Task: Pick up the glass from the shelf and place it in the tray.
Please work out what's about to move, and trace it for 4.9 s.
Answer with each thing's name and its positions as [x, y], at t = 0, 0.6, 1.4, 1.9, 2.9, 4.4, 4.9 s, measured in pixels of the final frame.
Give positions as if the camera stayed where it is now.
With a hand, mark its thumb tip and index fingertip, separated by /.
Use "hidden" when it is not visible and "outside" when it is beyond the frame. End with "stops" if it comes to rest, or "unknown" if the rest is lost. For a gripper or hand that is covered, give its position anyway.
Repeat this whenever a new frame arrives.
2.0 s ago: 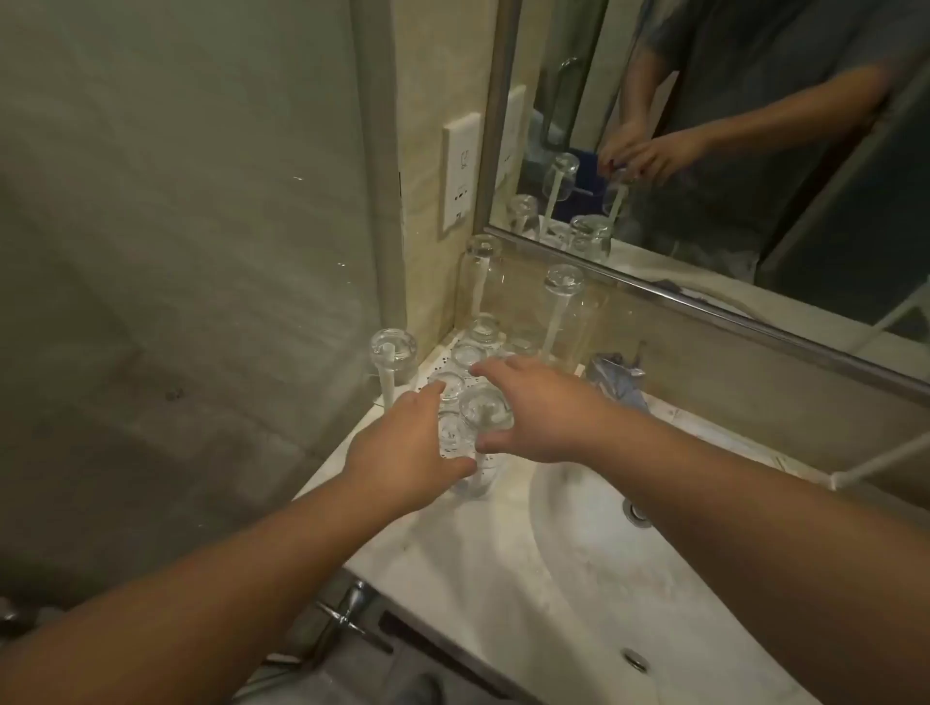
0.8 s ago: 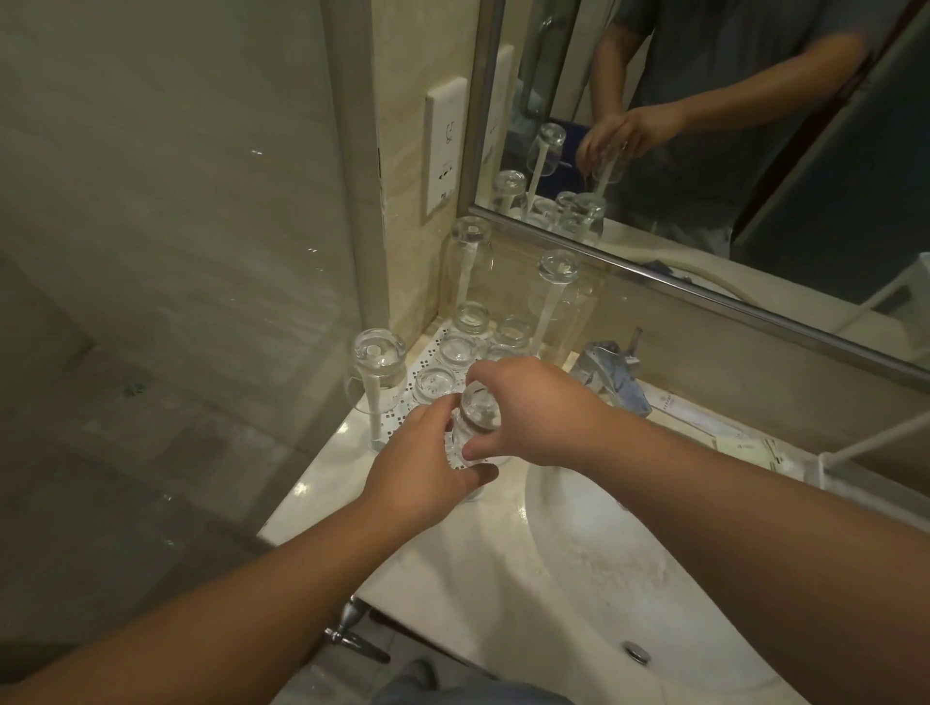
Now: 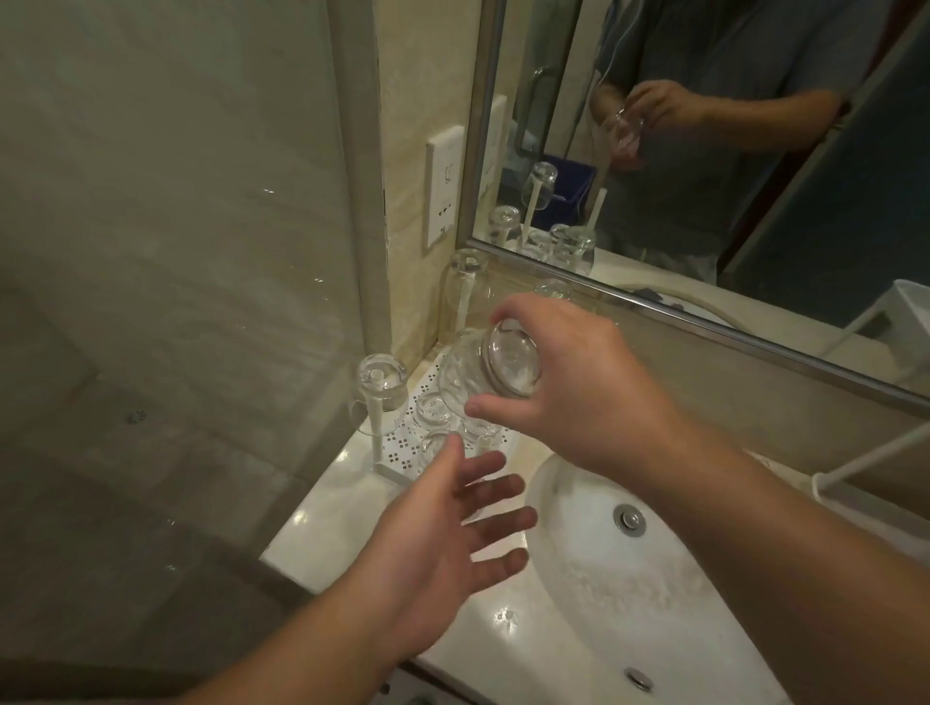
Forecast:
clear drinking glass: [491, 366] [470, 380] [480, 356] [557, 386] outside outside [920, 552]
left hand: [462, 433]/[512, 465] [413, 342]/[516, 383] [502, 375]/[466, 322] [588, 440]/[538, 348] outside outside/[908, 548] outside
right hand: [459, 404]/[482, 321] [447, 418]/[475, 339] [458, 411]/[512, 307] [523, 435]/[579, 343] [921, 641]/outside [907, 563]/[929, 544] [873, 541]/[890, 546]

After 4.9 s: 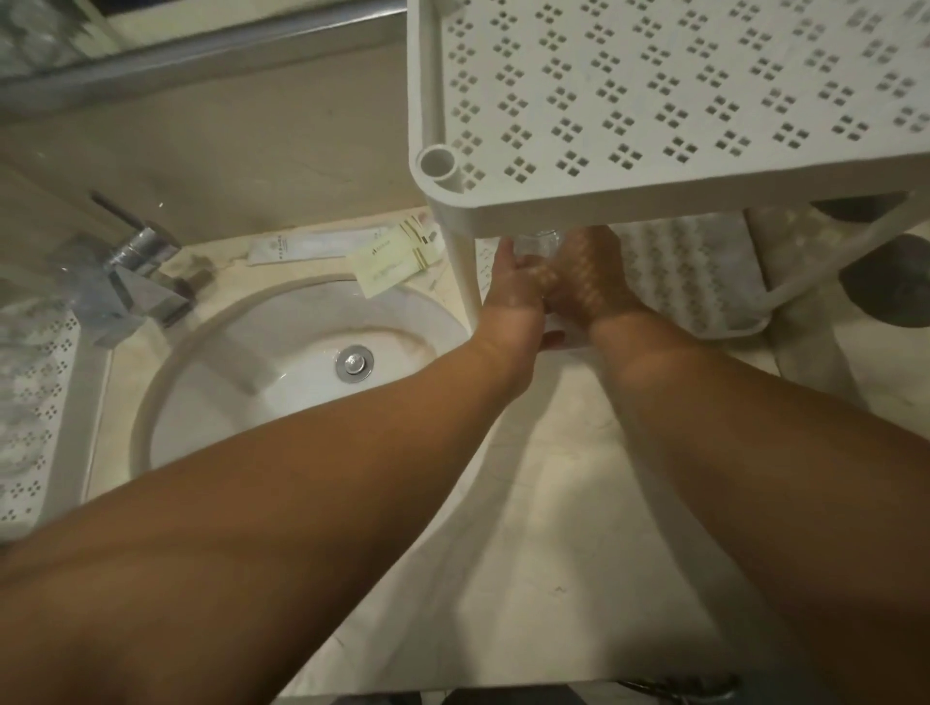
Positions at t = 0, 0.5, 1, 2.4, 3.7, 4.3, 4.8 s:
clear drinking glass: [538, 247] [540, 246] [494, 246] stops
left hand: [548, 277]/[542, 237] [554, 278]/[514, 230] [528, 403]/[531, 313] outside outside outside outside
right hand: [515, 256]/[552, 243] [515, 261]/[564, 224] [508, 336]/[555, 279] outside outside outside outside

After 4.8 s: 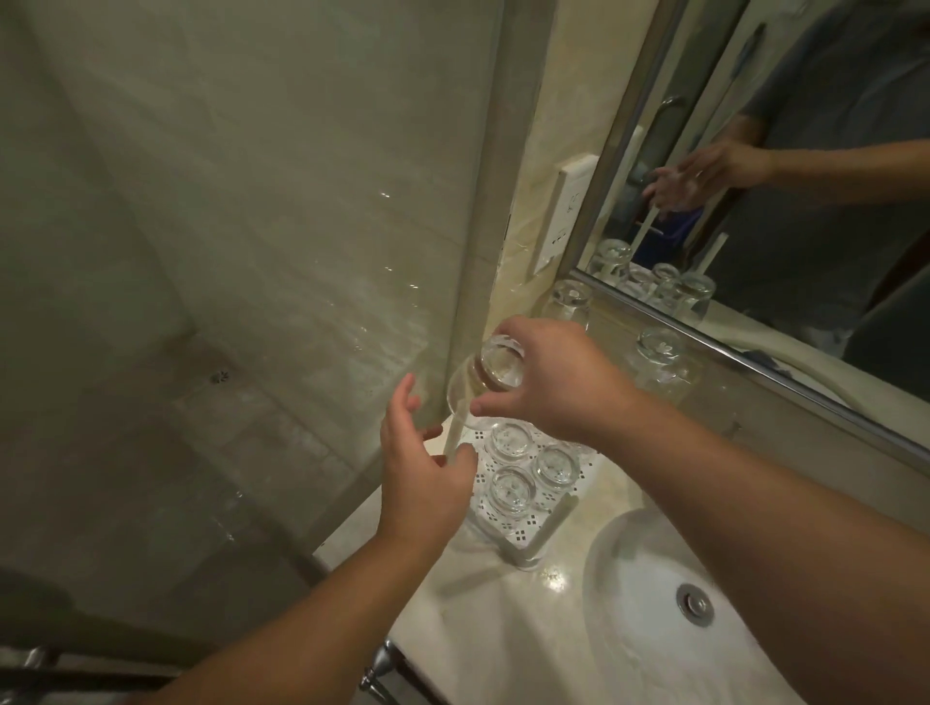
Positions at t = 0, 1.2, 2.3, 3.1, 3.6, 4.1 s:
clear drinking glass: [487, 378] [576, 372] [765, 460] outside outside outside
left hand: [468, 442]/[418, 374] [539, 326]/[568, 351] [779, 500]/[736, 398] outside outside outside
right hand: [464, 408]/[493, 342] [541, 408]/[595, 348] [681, 495]/[767, 408] outside outside outside

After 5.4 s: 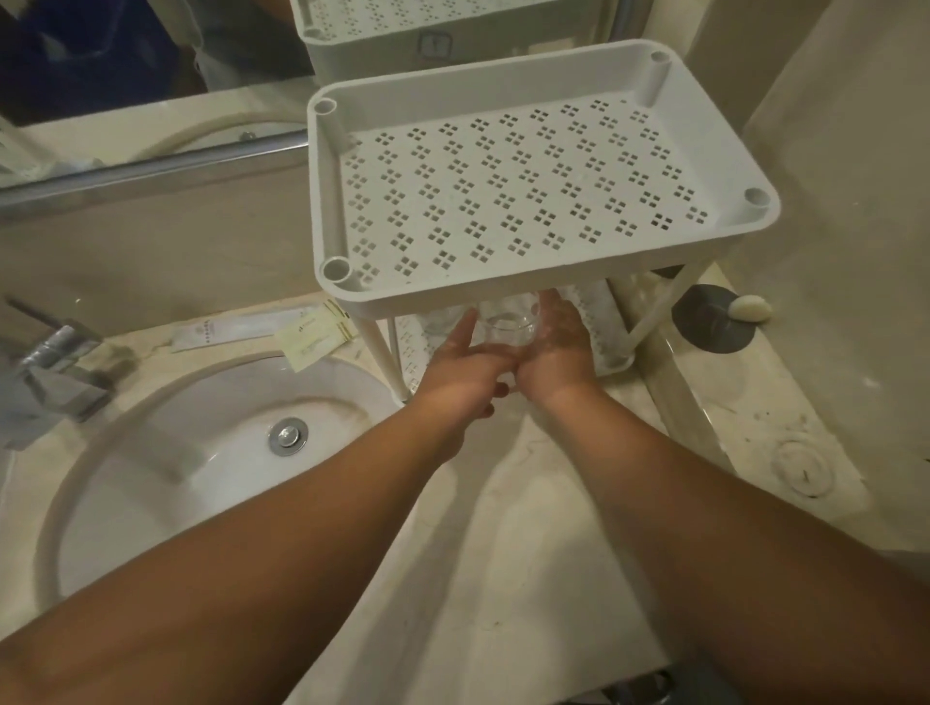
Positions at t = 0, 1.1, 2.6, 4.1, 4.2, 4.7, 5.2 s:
clear drinking glass: [507, 320] [494, 312] [323, 384] stops
left hand: [519, 359]/[470, 311] [507, 332]/[476, 307] [237, 506]/[242, 443] outside outside outside outside
right hand: [500, 340]/[540, 283] [475, 317]/[513, 298] [298, 501]/[327, 433] outside outside outside outside

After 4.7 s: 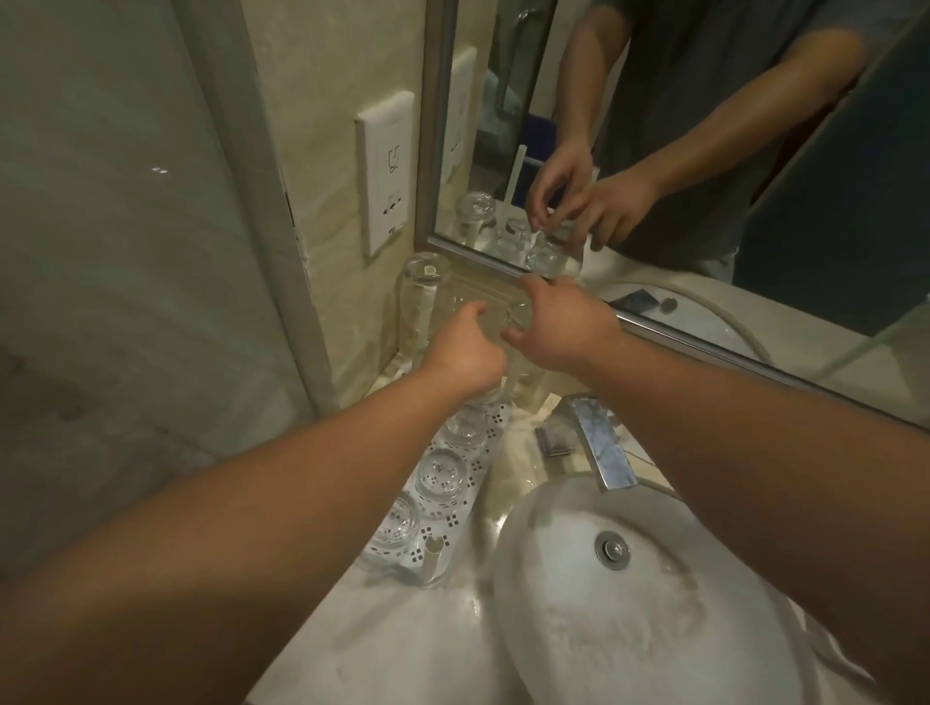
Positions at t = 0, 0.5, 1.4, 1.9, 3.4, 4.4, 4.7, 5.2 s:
clear drinking glass: [523, 331] [525, 324] [540, 345] [574, 378] [698, 444] outside outside outside
left hand: [488, 355]/[482, 301] [494, 356]/[484, 316] [489, 339]/[595, 407] [531, 301]/[648, 409] [733, 494]/[695, 395] outside outside outside
right hand: [502, 326]/[521, 278] [507, 323]/[516, 288] [511, 337]/[518, 273] [553, 411]/[566, 324] [644, 491]/[735, 377] outside outside outside

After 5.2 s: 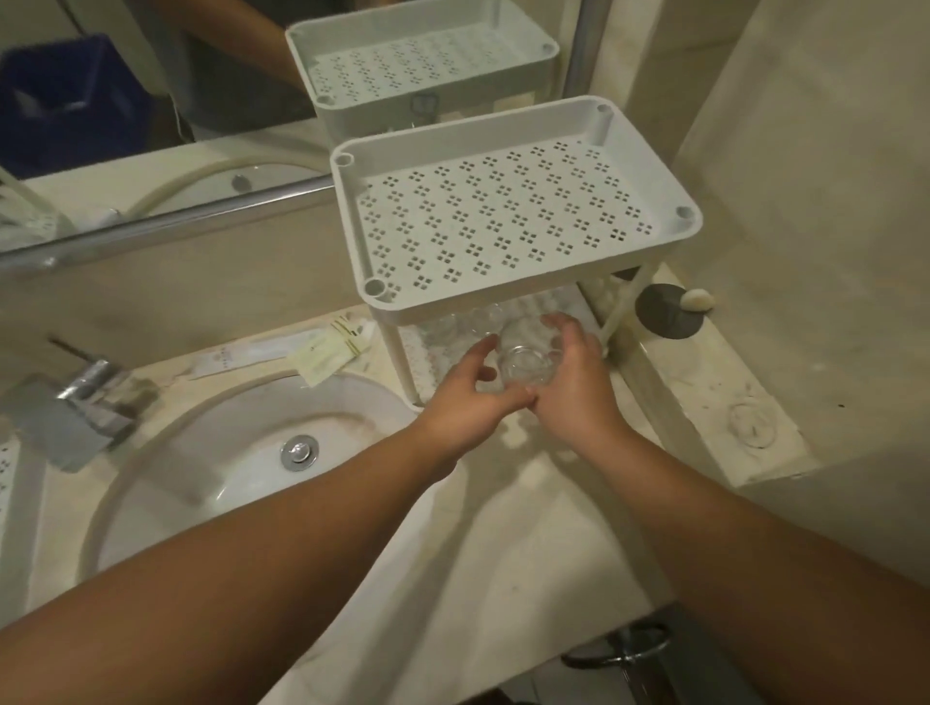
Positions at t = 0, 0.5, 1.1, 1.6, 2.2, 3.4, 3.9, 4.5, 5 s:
clear drinking glass: [526, 353] [539, 323] [537, 316] [543, 311] [537, 312] hidden hidden hidden hidden
left hand: [543, 389]/[497, 333] [550, 354]/[511, 316] [541, 333]/[520, 307] [539, 328]/[531, 311] [500, 392]/[503, 365] outside outside outside outside
right hand: [517, 389]/[544, 316] [530, 343]/[552, 287] [532, 324]/[556, 292] [526, 306]/[566, 297] [513, 369]/[533, 334] outside outside outside outside

